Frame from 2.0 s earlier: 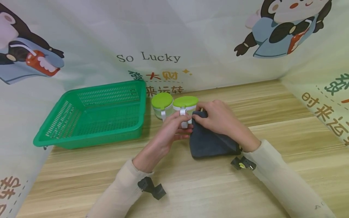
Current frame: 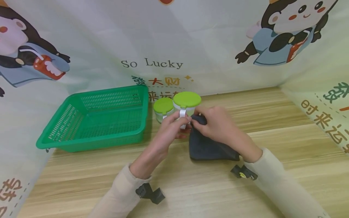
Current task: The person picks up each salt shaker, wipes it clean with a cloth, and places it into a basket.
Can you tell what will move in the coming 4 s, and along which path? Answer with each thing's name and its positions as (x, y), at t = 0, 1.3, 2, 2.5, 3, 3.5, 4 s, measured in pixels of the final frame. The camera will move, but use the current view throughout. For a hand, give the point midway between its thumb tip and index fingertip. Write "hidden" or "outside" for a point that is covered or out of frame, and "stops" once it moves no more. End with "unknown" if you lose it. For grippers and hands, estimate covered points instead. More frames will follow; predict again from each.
dark gray cloth: (209, 144) (207, 128) (203, 125) (209, 126) (204, 128) (206, 128) (209, 128)
left hand: (185, 118) (177, 114) (178, 115) (177, 115) (174, 112) (177, 115) (177, 117)
right hand: (189, 118) (197, 103) (194, 106) (199, 105) (196, 107) (196, 108) (199, 106)

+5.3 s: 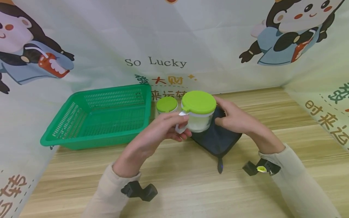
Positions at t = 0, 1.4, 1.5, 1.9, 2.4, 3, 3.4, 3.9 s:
green-lidded salt jar: (198, 111) (209, 120) (210, 120) (208, 118) (210, 122) (191, 107) (179, 97) (150, 84)
dark gray cloth: (218, 134) (215, 146) (215, 147) (227, 138) (221, 145) (219, 130) (218, 130) (220, 134)
left hand: (181, 122) (176, 124) (176, 124) (174, 123) (175, 123) (164, 112) (157, 107) (136, 96)

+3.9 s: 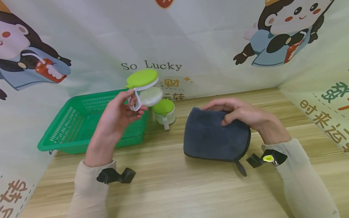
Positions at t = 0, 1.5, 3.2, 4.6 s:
green-lidded salt jar: (146, 87) (95, 105) hidden (97, 115)
left hand: (132, 99) (91, 102) unknown
right hand: (205, 117) (208, 110) (206, 112) (205, 113)

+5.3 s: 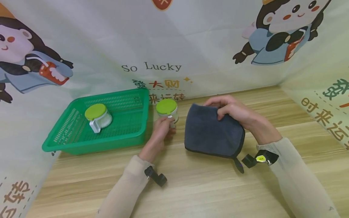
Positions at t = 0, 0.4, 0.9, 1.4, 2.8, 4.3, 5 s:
green-lidded salt jar: (167, 111) (167, 111) (167, 110) (168, 111) (167, 111) (169, 108) (170, 97)
dark gray cloth: (214, 131) (212, 134) (211, 136) (206, 141) (204, 142) (204, 142) (207, 133)
left hand: (170, 118) (170, 120) (169, 120) (169, 120) (168, 120) (166, 116) (165, 109)
right hand: (203, 113) (201, 115) (199, 118) (195, 123) (193, 125) (193, 124) (198, 117)

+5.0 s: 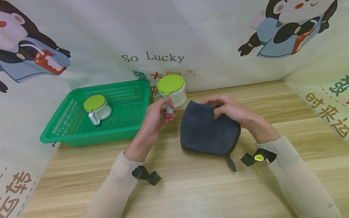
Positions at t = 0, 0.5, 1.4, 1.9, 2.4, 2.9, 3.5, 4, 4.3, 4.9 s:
green-lidded salt jar: (172, 90) (178, 92) (184, 95) (185, 97) (188, 100) (188, 101) (189, 102) stops
dark gray cloth: (209, 128) (213, 121) (213, 120) (214, 122) (210, 129) (211, 130) stops
left hand: (167, 103) (172, 105) (177, 109) (179, 110) (181, 112) (181, 112) (182, 114) stops
right hand: (201, 111) (207, 103) (208, 101) (207, 103) (200, 110) (200, 111) (200, 112) stops

